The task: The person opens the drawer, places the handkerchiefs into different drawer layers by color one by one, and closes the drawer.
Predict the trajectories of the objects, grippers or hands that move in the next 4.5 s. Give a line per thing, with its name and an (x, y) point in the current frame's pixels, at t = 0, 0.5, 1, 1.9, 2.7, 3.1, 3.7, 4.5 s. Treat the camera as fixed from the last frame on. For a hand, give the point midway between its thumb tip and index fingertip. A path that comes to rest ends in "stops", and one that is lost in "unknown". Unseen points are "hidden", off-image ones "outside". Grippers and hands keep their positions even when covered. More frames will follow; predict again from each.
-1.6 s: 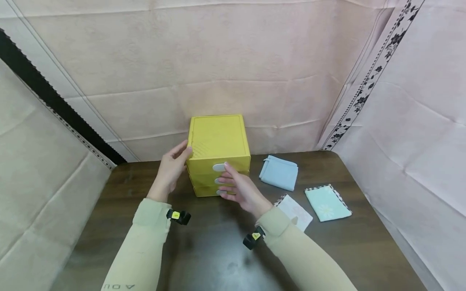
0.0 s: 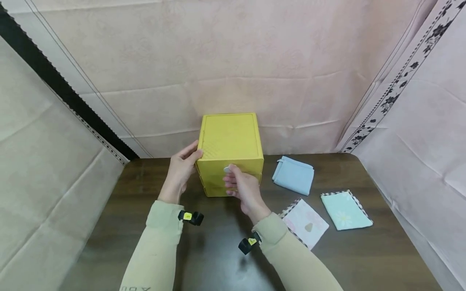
yellow drawer with white handle: (229, 167) (230, 166) (230, 166) (231, 183) (231, 198) (232, 196) (231, 205) (233, 205)
right hand: (225, 170) (226, 170) (226, 170) (228, 189) (228, 203) (229, 202) (227, 211) (266, 216)

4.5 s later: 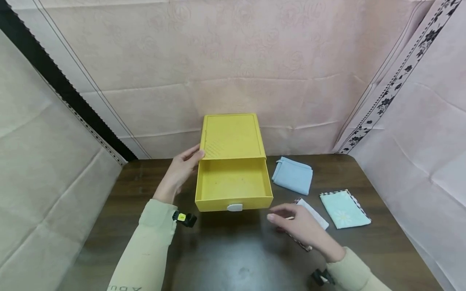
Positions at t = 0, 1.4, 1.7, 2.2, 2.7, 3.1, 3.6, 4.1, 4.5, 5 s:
white and pink handkerchief with checkered trim: (312, 217) (301, 224) (302, 224) (301, 226) (306, 224) (316, 190) (302, 166) (244, 166) (230, 175) (235, 181)
right hand: (268, 214) (302, 212) (302, 212) (303, 214) (309, 211) (320, 181) (310, 155) (250, 155) (233, 165) (241, 173)

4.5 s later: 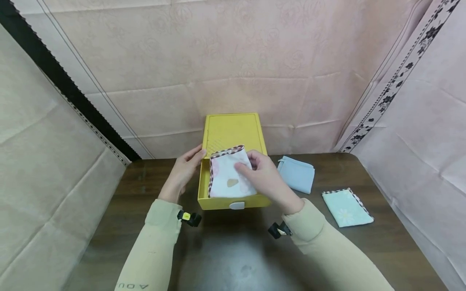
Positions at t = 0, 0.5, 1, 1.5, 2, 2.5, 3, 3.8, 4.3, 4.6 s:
white and pink handkerchief with checkered trim: (232, 172) (236, 180) stops
right hand: (235, 163) (243, 171) (242, 174) (246, 166) (265, 164) (284, 187) (275, 208) (239, 219) (237, 207) (237, 202)

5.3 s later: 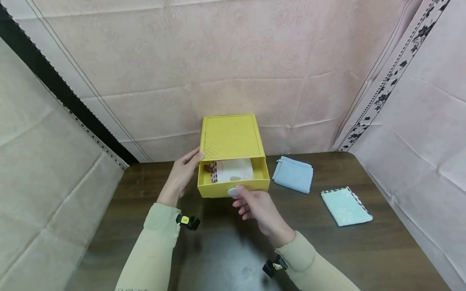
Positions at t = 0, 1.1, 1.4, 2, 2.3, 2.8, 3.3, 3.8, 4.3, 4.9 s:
yellow drawer with white handle: (234, 189) (233, 166) stops
yellow drawer with white handle: hidden (232, 181) (232, 181) (232, 181) (233, 182) (233, 181) (234, 181) (233, 182) (233, 190) (234, 196)
right hand: (234, 193) (232, 170) (232, 170) (234, 184) (234, 184) (233, 183) (233, 183) (232, 185) (233, 193) (234, 201)

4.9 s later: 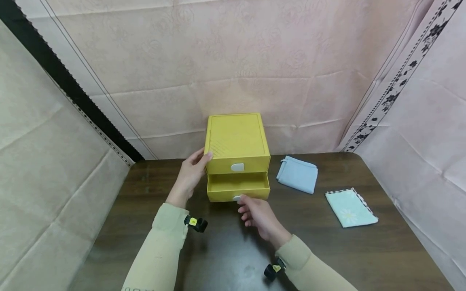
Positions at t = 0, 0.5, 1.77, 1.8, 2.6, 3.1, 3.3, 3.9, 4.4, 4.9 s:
yellow drawer with white handle: (238, 195) (238, 204) (236, 214) stops
right hand: (238, 200) (238, 209) (235, 221) (235, 221) (242, 223) (287, 215) (312, 207) (346, 196) (352, 201) (352, 205)

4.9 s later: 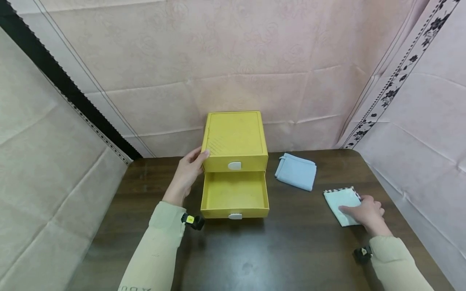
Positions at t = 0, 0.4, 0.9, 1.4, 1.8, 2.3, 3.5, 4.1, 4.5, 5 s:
mint green handkerchief with daisy print: (346, 207) (343, 211) (343, 211) (342, 212) (339, 212) (335, 211) (306, 193) (265, 187) (236, 187) (230, 189)
right hand: (350, 203) (349, 208) (350, 209) (351, 207) (349, 205) (345, 202) (313, 182) (272, 174) (243, 176) (240, 177)

